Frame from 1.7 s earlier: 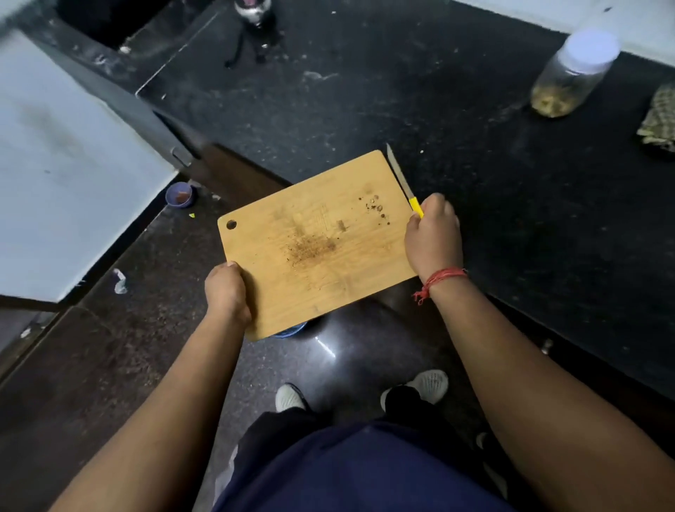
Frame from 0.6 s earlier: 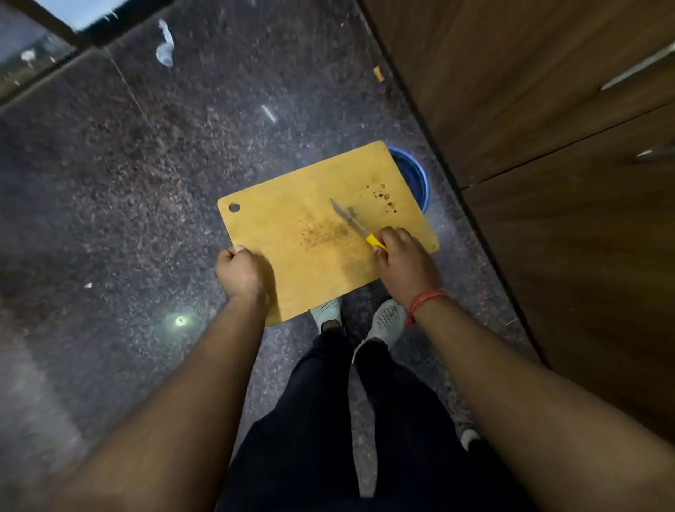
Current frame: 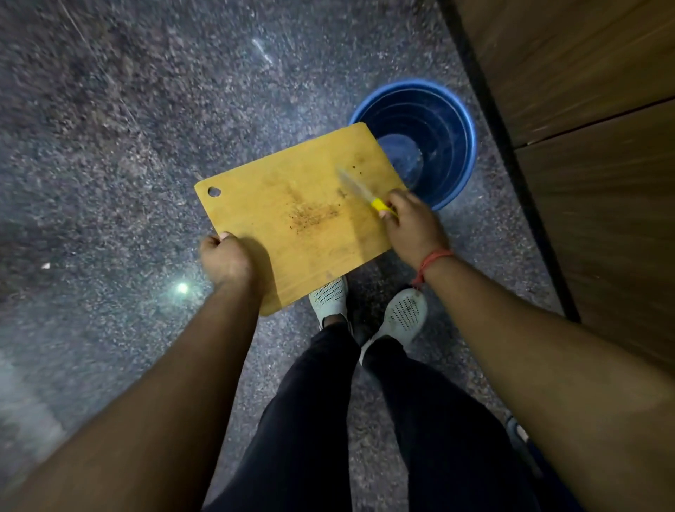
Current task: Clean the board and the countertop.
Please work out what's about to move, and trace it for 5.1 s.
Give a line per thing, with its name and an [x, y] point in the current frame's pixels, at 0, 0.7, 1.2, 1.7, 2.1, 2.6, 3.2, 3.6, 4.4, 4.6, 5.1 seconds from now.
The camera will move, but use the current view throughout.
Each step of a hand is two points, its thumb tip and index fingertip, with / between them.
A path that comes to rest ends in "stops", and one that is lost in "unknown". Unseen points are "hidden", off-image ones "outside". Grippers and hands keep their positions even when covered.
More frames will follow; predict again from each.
wooden cutting board: [308, 214] [312, 196] [313, 206] [319, 205] [297, 215] [335, 129] hidden hidden hidden hidden hidden
yellow-handled knife: [373, 201] [338, 229] [329, 247] [305, 239] [419, 199] hidden hidden hidden hidden hidden hidden
left hand: [221, 236]/[231, 240] [223, 217]/[232, 223] [228, 224]/[237, 226] [230, 221]/[239, 224] [178, 232]/[191, 239] unknown
right hand: [384, 212]/[388, 213] [350, 242]/[350, 240] [343, 259]/[346, 256] [318, 252]/[320, 248] [422, 213]/[425, 218] unknown

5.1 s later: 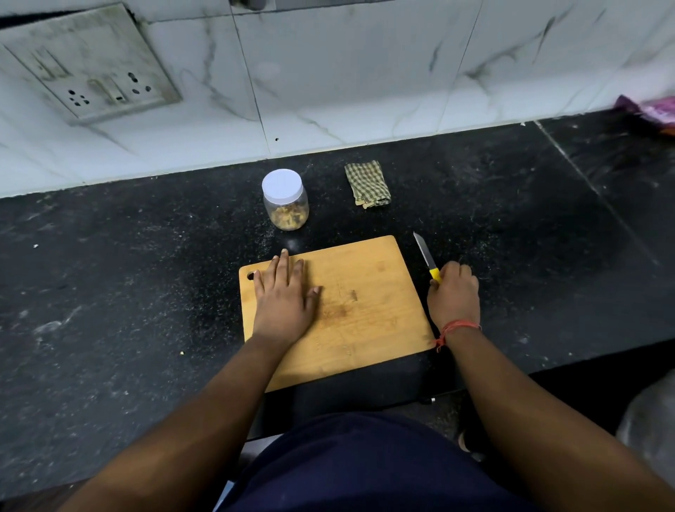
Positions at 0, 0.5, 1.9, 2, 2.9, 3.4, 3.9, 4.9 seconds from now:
green checked cloth: [367, 184] [367, 184] [294, 273] [291, 290] [313, 368] [337, 284] [370, 259] [358, 280]
left hand: [315, 285]/[297, 259] [305, 276]/[285, 253] [270, 307]/[248, 282] [268, 307]/[249, 281] [268, 308]/[252, 283] [267, 307]/[248, 283] [274, 305]/[255, 279] [292, 308]/[272, 285]
right hand: [436, 287]/[443, 279] [392, 223]/[400, 212] [308, 280]/[289, 254] [310, 293]/[284, 270] [321, 381]/[296, 382] [357, 296]/[331, 276] [383, 271]/[368, 247] [385, 284]/[353, 264]

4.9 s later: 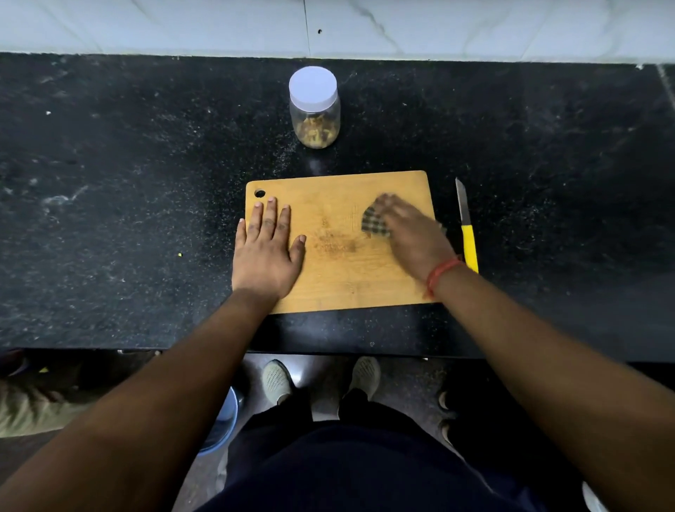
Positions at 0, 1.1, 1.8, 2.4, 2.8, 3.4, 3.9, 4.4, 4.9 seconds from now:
green checked cloth: [378, 220] [344, 291] [327, 304] [314, 268] [340, 192] [317, 212] [310, 276] [305, 187] [280, 198]
left hand: [299, 234]/[282, 205] [299, 237]/[283, 206] [298, 236]/[282, 205] [297, 236]/[282, 205] [276, 262]/[268, 226] [280, 262]/[263, 222] [286, 251]/[268, 212] [270, 264]/[253, 225] [274, 266]/[251, 225]
right hand: [407, 230]/[376, 201] [366, 288]/[329, 280] [349, 308]/[307, 296] [337, 279]/[311, 245] [353, 207]/[348, 173] [333, 230]/[317, 194] [324, 292]/[299, 267] [323, 198]/[299, 168] [307, 206]/[278, 180]

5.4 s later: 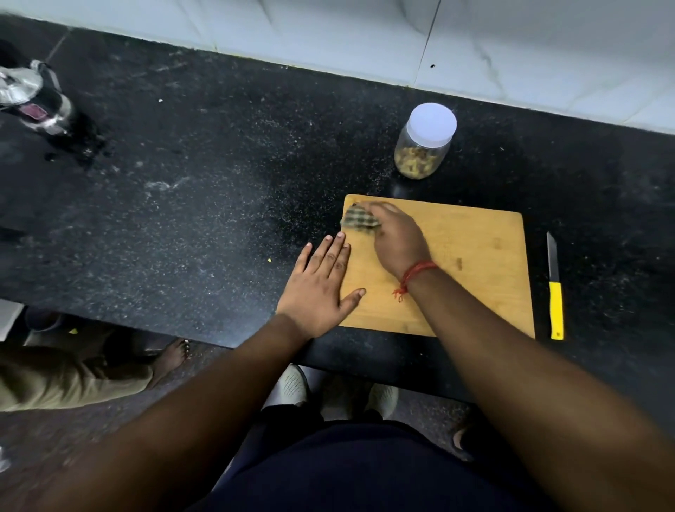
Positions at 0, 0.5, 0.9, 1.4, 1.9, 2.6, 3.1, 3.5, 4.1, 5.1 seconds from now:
wooden cutting board: [436, 264] [436, 264] [436, 264] [436, 264] [436, 264] [436, 264] [436, 264] [436, 264] [437, 280] [247, 259]
green checked cloth: [361, 220] [348, 254] [346, 308] [357, 282] [346, 342] [438, 289] [485, 254] [507, 174] [513, 192] [513, 192]
left hand: [361, 286]/[343, 243] [352, 313]/[331, 265] [349, 318]/[332, 265] [333, 280]/[334, 245] [344, 268]/[343, 236] [343, 267]/[344, 238] [357, 269]/[349, 238] [394, 274]/[383, 239] [374, 270]/[355, 243] [157, 245]/[163, 242]
right hand: [387, 229]/[361, 203] [376, 266]/[340, 237] [378, 310]/[337, 299] [380, 303]/[357, 272] [374, 352]/[337, 337] [453, 324]/[433, 289] [507, 272]/[497, 240] [508, 201]/[513, 168] [499, 264]/[516, 247] [295, 218]/[310, 214]

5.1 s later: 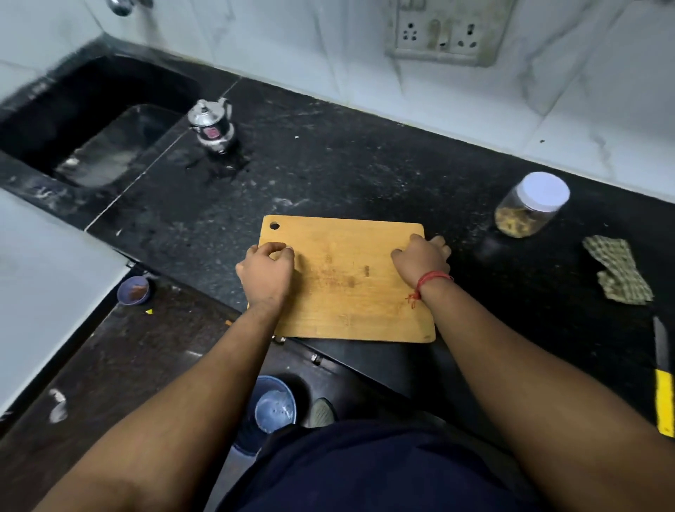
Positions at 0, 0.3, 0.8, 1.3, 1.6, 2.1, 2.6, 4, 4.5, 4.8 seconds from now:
wooden cutting board: [346, 277] [326, 272] [325, 270] [319, 271] stops
green checked cloth: [618, 269] [618, 269] [618, 269] [618, 269] [612, 257] [564, 287] [605, 291] [578, 371] [564, 397] [475, 406]
left hand: [285, 248]/[287, 247] [263, 255]/[266, 254] [337, 259]/[323, 232] [479, 290]/[470, 253] [520, 312]/[510, 273] [508, 320]/[492, 282] [544, 326]/[526, 287] [479, 376]/[474, 331] [432, 389]/[427, 342] [408, 382]/[404, 337]
right hand: [398, 250]/[409, 249] [375, 240]/[386, 237] [392, 244]/[407, 222] [535, 283]/[557, 261] [608, 279]/[631, 257] [593, 324]/[576, 294] [638, 333]/[630, 298] [606, 424]/[590, 377] [596, 465]/[582, 412] [501, 466]/[480, 416]

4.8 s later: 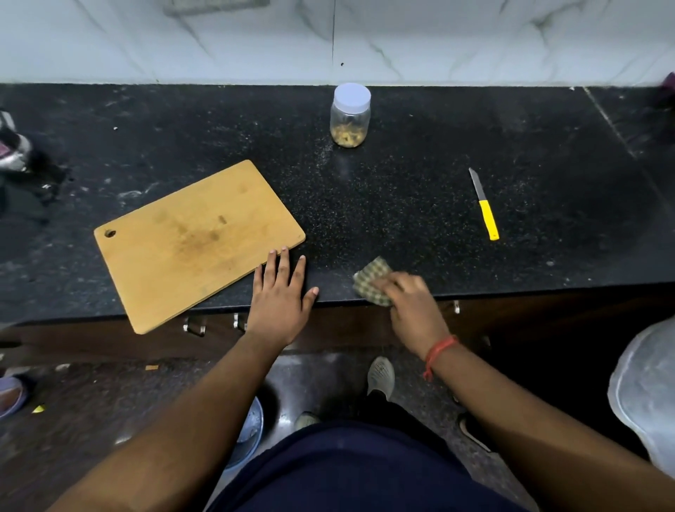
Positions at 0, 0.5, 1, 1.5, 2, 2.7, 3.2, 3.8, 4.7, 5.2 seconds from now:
green checked cloth: [374, 281] [329, 251] [344, 242] [352, 232] [348, 186] [315, 140] [350, 224] [351, 258] [397, 227] [382, 207]
left hand: [314, 286]/[299, 257] [279, 288]/[262, 258] [281, 281]/[266, 250] [307, 269]/[291, 241] [318, 234]/[296, 212] [323, 214]/[296, 196] [317, 210]/[290, 190] [327, 235]/[307, 211] [372, 231]/[349, 208] [374, 221]/[347, 204]
right hand: [405, 307]/[378, 282] [357, 274]/[335, 252] [370, 266]/[348, 243] [381, 251]/[357, 225] [382, 194]/[356, 176] [341, 156]/[317, 136] [374, 215]/[353, 223] [378, 268]/[350, 269] [426, 231]/[401, 222] [413, 214]/[382, 203]

